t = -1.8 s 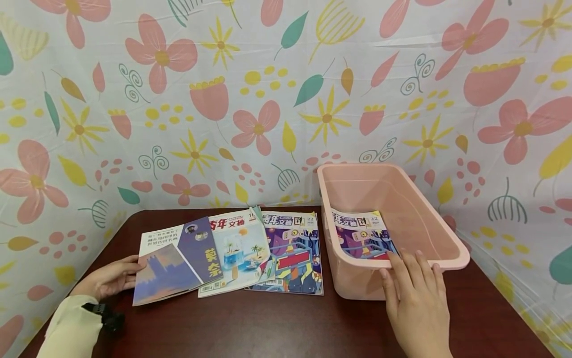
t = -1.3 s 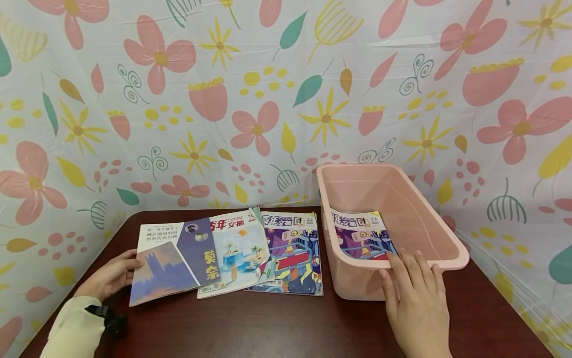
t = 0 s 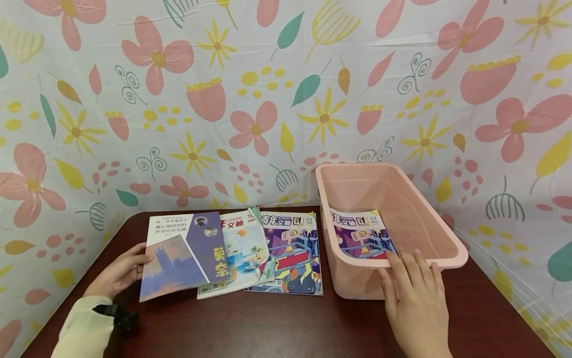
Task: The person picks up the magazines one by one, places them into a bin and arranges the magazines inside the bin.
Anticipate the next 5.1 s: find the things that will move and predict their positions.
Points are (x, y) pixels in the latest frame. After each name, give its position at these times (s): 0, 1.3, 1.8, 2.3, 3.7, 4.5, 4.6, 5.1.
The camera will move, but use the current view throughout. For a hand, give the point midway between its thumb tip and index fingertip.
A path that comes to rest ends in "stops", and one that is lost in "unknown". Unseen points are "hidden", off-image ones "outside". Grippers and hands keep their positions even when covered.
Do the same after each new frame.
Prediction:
purple and white Monet art magazine: (184, 253) (202, 244) (209, 239) (214, 236) (240, 218) (261, 206) (264, 204) (276, 200)
left hand: (163, 249) (181, 240) (188, 236) (192, 233) (216, 214) (232, 204) (234, 204) (245, 199)

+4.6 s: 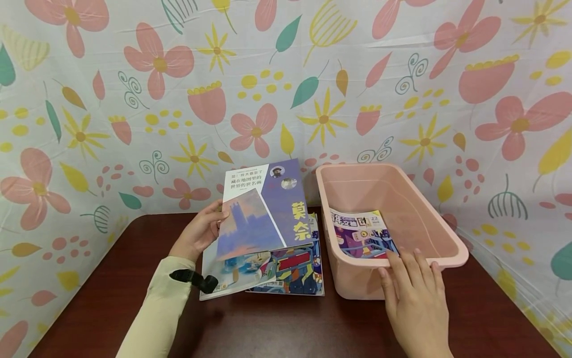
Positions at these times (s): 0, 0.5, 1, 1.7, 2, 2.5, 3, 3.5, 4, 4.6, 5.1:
purple and white Monet art magazine: (265, 205) (276, 201) (293, 196) (317, 194) (325, 193) (338, 192) (351, 189) (363, 184) (376, 183) (382, 191) (379, 197)
left hand: (235, 205) (246, 200) (262, 195) (286, 191) (295, 190) (308, 188) (320, 186) (331, 183) (342, 181) (350, 188) (350, 189)

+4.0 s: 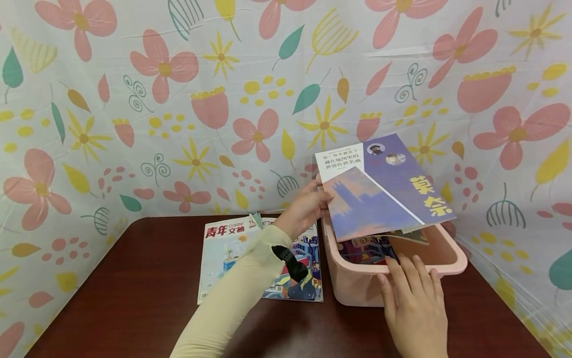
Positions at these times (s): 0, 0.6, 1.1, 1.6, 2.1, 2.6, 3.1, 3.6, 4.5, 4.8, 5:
purple and white Monet art magazine: (376, 188) (382, 196) (379, 202) (383, 205) (382, 208) (384, 210) (367, 238) stops
left hand: (342, 186) (350, 193) (350, 194) (352, 196) (351, 199) (355, 196) (348, 195) (333, 195) (278, 210) (263, 217) (249, 224)

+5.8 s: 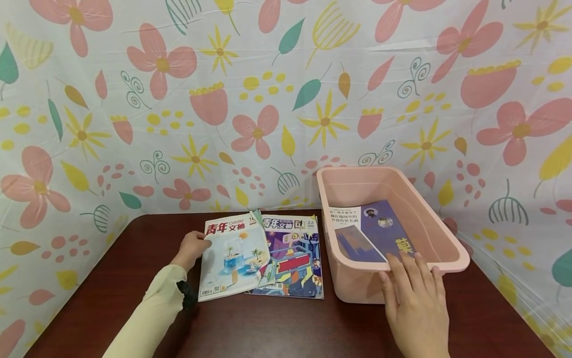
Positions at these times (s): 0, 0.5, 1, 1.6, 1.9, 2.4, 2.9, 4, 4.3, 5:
white magazine with red title: (233, 255) (233, 254) (236, 253) (237, 253) (237, 252) (236, 252) (235, 247) (247, 235) (249, 232) (255, 215)
left hand: (216, 241) (211, 239) (213, 242) (220, 249) (221, 250) (220, 247) (219, 242) (228, 231) (229, 227) (235, 213)

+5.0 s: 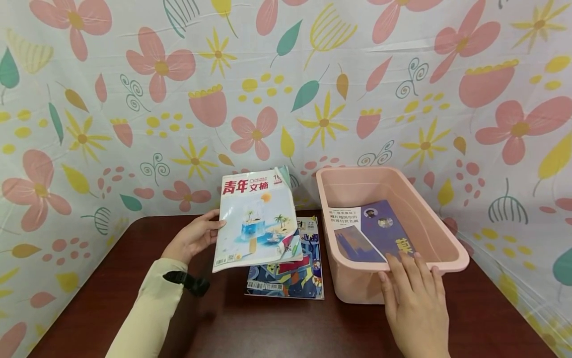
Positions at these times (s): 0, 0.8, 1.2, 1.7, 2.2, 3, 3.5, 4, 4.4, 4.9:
white magazine with red title: (255, 217) (266, 204) (279, 198) (300, 193) (323, 193) (352, 193) (366, 196) (377, 202) (383, 206) (386, 211)
left hand: (235, 214) (246, 203) (257, 198) (275, 191) (296, 190) (321, 191) (335, 191) (347, 194) (354, 196) (356, 197)

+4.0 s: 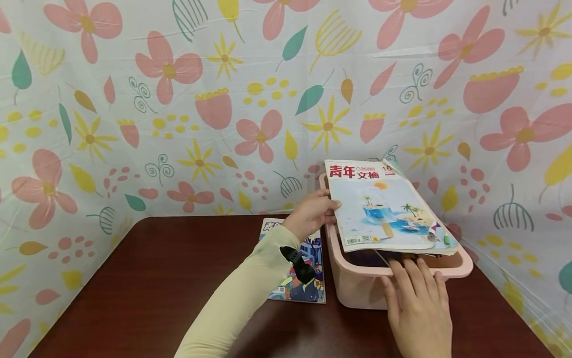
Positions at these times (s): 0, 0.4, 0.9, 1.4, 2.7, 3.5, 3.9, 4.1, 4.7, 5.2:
white magazine with red title: (381, 205) (386, 209) (389, 214) (366, 243) stops
purple cartoon-cover magazine: (307, 266) (307, 266) (307, 266) (307, 266) (307, 266) (307, 266) (307, 266) (290, 256) (293, 255) (295, 254)
left hand: (350, 197) (357, 200) (359, 201) (360, 200) (298, 211) (263, 234) (263, 236) (262, 237) (269, 238) (285, 246)

